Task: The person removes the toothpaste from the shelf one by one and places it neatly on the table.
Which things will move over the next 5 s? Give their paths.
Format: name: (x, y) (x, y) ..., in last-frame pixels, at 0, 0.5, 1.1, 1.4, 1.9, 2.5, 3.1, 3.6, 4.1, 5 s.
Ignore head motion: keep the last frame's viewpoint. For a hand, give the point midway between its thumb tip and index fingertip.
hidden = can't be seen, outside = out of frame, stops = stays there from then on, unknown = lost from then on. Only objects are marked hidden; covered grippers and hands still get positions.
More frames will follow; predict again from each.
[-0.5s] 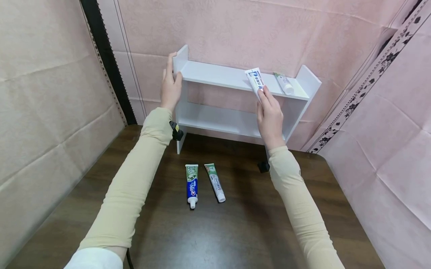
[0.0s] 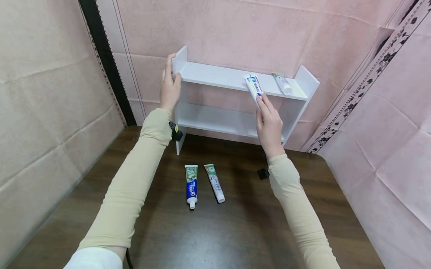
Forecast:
white toothpaste tube with blue lettering: (256, 91) (255, 101) (245, 134) (241, 140) (240, 153) (238, 173) (237, 175) (236, 179) stops
right hand: (255, 102) (254, 115) (246, 140) (244, 148) (242, 161) (238, 176) (235, 181) stops

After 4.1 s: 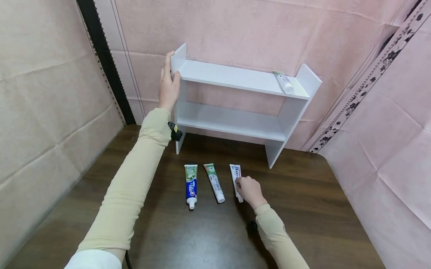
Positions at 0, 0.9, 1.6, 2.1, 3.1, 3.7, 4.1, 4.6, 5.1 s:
white toothpaste tube with green end: (284, 83) (284, 83) (284, 83) (284, 83) (283, 86) (283, 89) (282, 91) (282, 97) (281, 108)
right hand: (234, 185) (236, 183) (252, 150) (285, 94) (282, 87) (284, 91) (285, 98) (285, 108) (284, 120)

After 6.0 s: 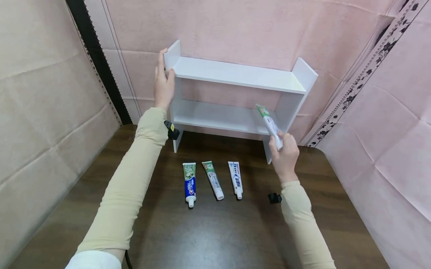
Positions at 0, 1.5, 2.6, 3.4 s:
white toothpaste tube with green end: (271, 126) (257, 173) (254, 175) (254, 176)
right hand: (276, 137) (256, 177) (253, 182) (253, 182)

